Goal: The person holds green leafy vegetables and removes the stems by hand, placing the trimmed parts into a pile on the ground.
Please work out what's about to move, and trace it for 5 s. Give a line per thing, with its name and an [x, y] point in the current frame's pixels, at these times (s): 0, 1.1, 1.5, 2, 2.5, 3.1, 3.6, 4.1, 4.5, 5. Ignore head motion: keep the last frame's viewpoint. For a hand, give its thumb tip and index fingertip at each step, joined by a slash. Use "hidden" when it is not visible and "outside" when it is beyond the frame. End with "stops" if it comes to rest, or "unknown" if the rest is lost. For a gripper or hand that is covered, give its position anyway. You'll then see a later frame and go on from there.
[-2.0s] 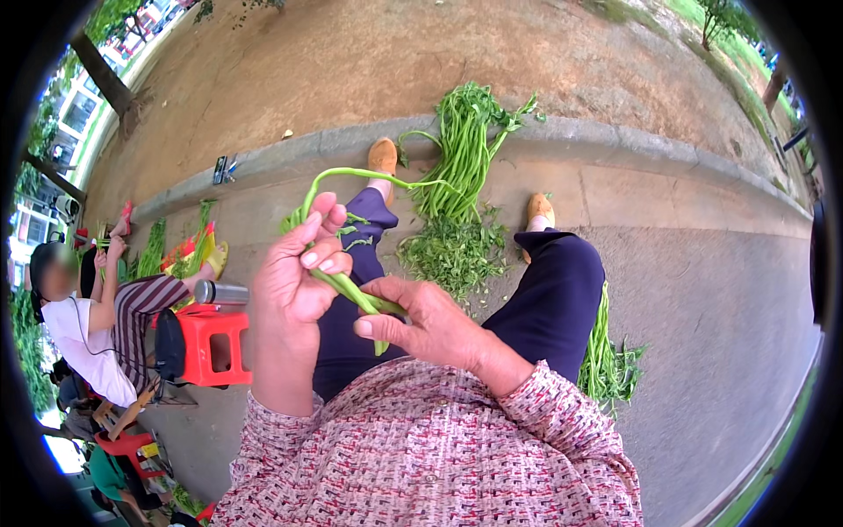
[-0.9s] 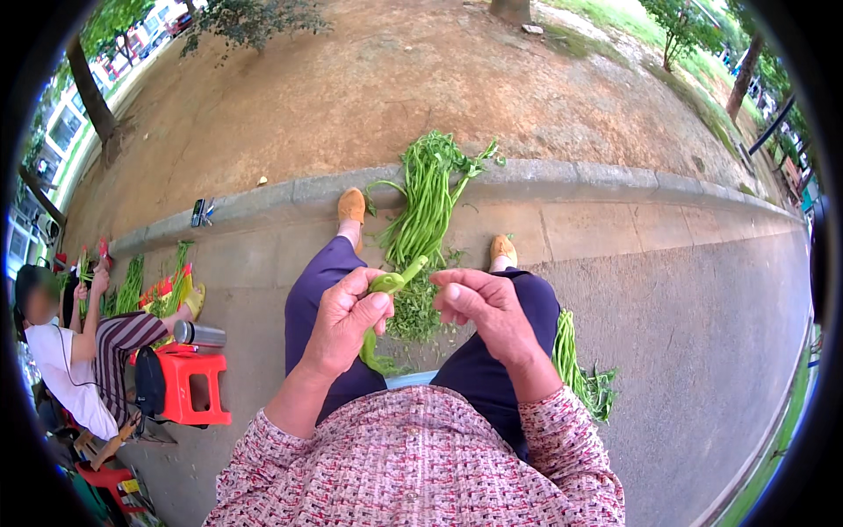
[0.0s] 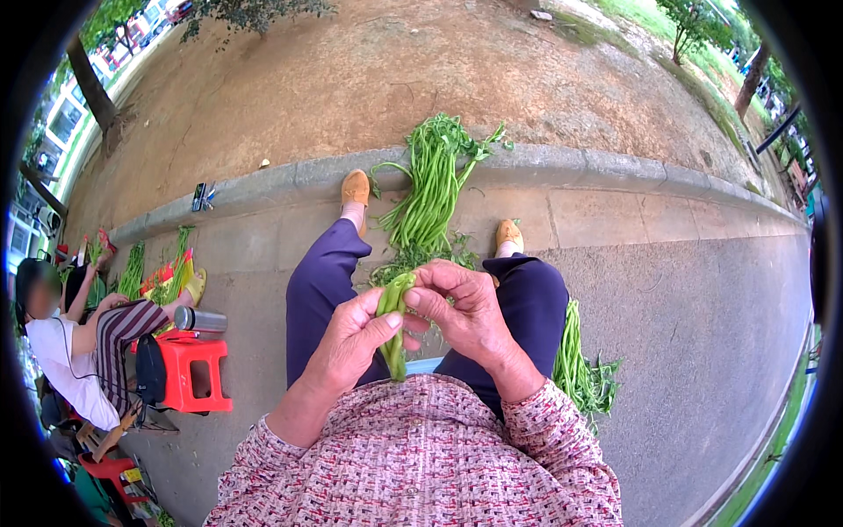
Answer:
small bunch of water spinach stems: [393, 323] [242, 320] [209, 352] [210, 362] [212, 362] [221, 352] stops
left hand: [400, 313]/[413, 303] [155, 268]/[169, 255] [112, 310]/[121, 298] [112, 324]/[121, 311] [115, 326]/[124, 314] stops
right hand: [413, 294]/[410, 293] [472, 294]/[463, 292] [460, 306]/[453, 304] [434, 322]/[430, 316] [352, 325]/[348, 315] [373, 337]/[366, 338] [371, 355]/[368, 360] [371, 365]/[367, 363] [369, 360]/[366, 364] [373, 358]/[370, 362]

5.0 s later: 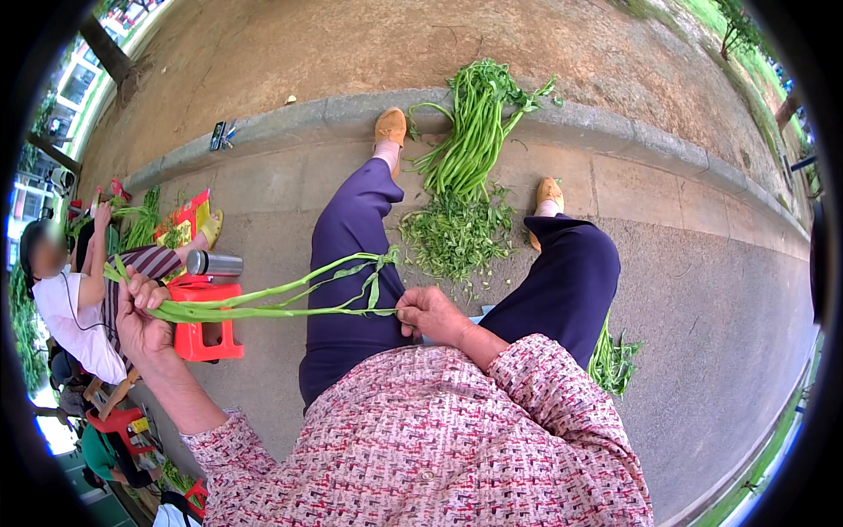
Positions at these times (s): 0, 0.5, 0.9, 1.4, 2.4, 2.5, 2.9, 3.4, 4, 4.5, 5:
right hand: [402, 313]/[398, 317] [408, 307]/[405, 312] [411, 309]/[407, 316] [413, 315]/[406, 313] [385, 284]/[383, 281] [386, 286]/[386, 283] [404, 279]/[404, 276] [405, 299]/[404, 296] [408, 322]/[405, 320] [408, 320]/[405, 320] [416, 307]/[411, 310]

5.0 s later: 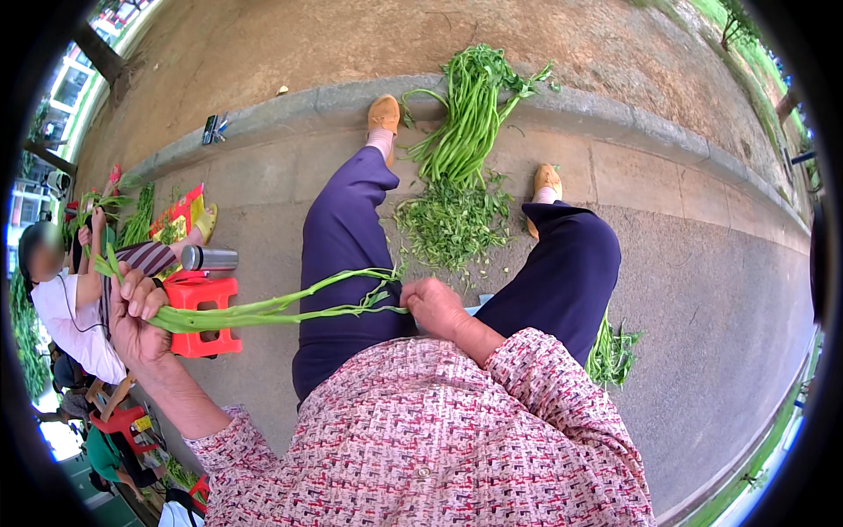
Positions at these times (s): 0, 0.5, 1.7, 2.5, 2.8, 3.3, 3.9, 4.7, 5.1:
small bunch of water spinach stems: [234, 316] [232, 319] [226, 320] [228, 322] [251, 340] [359, 316] [367, 325] [353, 320] [360, 328]
left hand: [115, 277]/[123, 265] [112, 280]/[121, 268] [107, 276]/[117, 262] [105, 274]/[118, 259] [184, 261]/[197, 234] [404, 278]/[402, 251] [383, 288]/[384, 280] [351, 243]/[357, 238] [351, 250]/[360, 263]
right hand: [411, 299]/[406, 301] [420, 266]/[419, 266] [382, 279]/[387, 277] [444, 219]/[437, 224] [447, 204]/[437, 208] [420, 236]/[413, 216] [419, 229]/[406, 242] [389, 278]/[393, 281] [412, 260]/[405, 274]

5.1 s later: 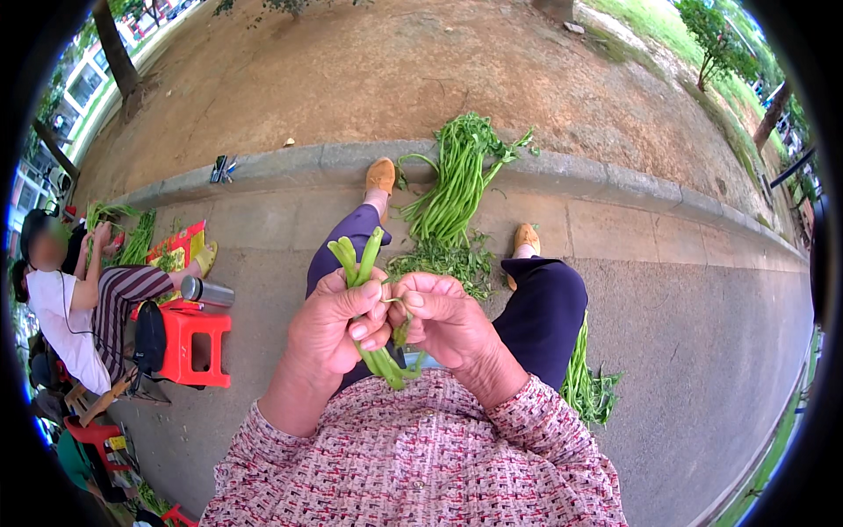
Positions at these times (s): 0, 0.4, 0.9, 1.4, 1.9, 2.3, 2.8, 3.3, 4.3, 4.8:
small bunch of water spinach stems: [369, 340] [368, 340] [377, 341] [369, 337] [373, 327] [379, 332] [237, 312] [225, 325] [211, 336] [207, 335]
left hand: [366, 278]/[371, 289] [382, 288]/[384, 283] [396, 300]/[392, 295] [377, 278]/[377, 275] [393, 274]/[391, 267] [398, 280]/[401, 245] [155, 245]/[171, 210] [115, 277]/[125, 247] [101, 298]/[108, 275] [98, 294]/[107, 270]
right hand: [411, 289]/[405, 301] [426, 266]/[419, 277] [428, 260]/[424, 285] [396, 295]/[395, 298] [422, 268]/[418, 273] [440, 259]/[442, 268] [441, 277]/[444, 251] [465, 285]/[471, 292] [462, 309]/[456, 302] [456, 309]/[461, 311]

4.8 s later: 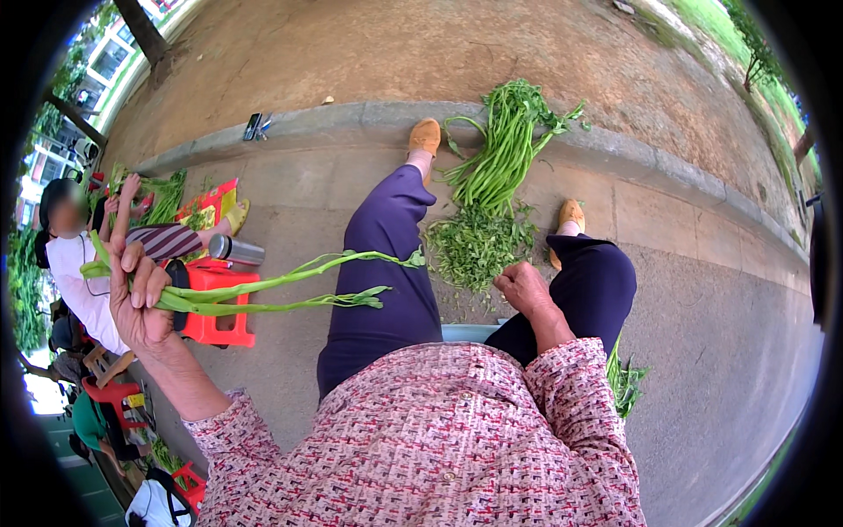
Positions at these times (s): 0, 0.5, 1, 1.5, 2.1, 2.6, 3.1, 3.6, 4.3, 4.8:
small bunch of water spinach stems: [230, 298] [289, 282] [393, 270] [408, 245] [392, 243] [638, 282] [665, 367] [646, 348] [612, 351] [604, 353]
left hand: [113, 256]/[123, 230] [210, 208]/[230, 184] [391, 211]/[390, 195] [376, 203]/[396, 178] [305, 183]/[324, 167] [509, 165]/[551, 169] [537, 304]/[538, 286] [365, 263]/[364, 240] [356, 286]/[360, 262] [357, 288]/[359, 265]
right hand: [498, 282]/[503, 284] [475, 268]/[482, 244] [404, 308]/[407, 266] [440, 283]/[422, 293] [454, 301]/[433, 286] [675, 339]/[663, 315] [669, 386]/[660, 391] [651, 363]/[643, 370] [616, 363]/[610, 365] [611, 368]/[605, 369]

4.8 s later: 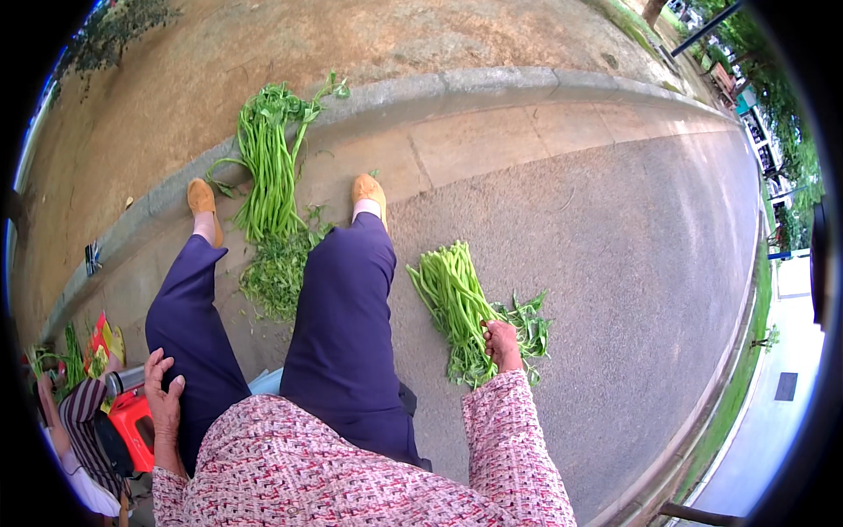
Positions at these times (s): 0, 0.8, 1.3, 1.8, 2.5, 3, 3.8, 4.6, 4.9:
left hand: [177, 384]/[171, 363] [174, 383]/[168, 362] [170, 379]/[164, 358] [168, 380]/[162, 359] [174, 383]/[168, 362] [186, 381]/[177, 363] [176, 344]/[173, 339] [226, 193]/[223, 194] [243, 173]/[238, 174]
right hand: [489, 322]/[482, 325] [488, 327]/[488, 332] [500, 365]/[504, 362] [455, 372]/[463, 357] [466, 389]/[466, 383] [425, 325]/[426, 314] [301, 148]/[297, 145] [267, 138]/[262, 137] [262, 137]/[258, 141]

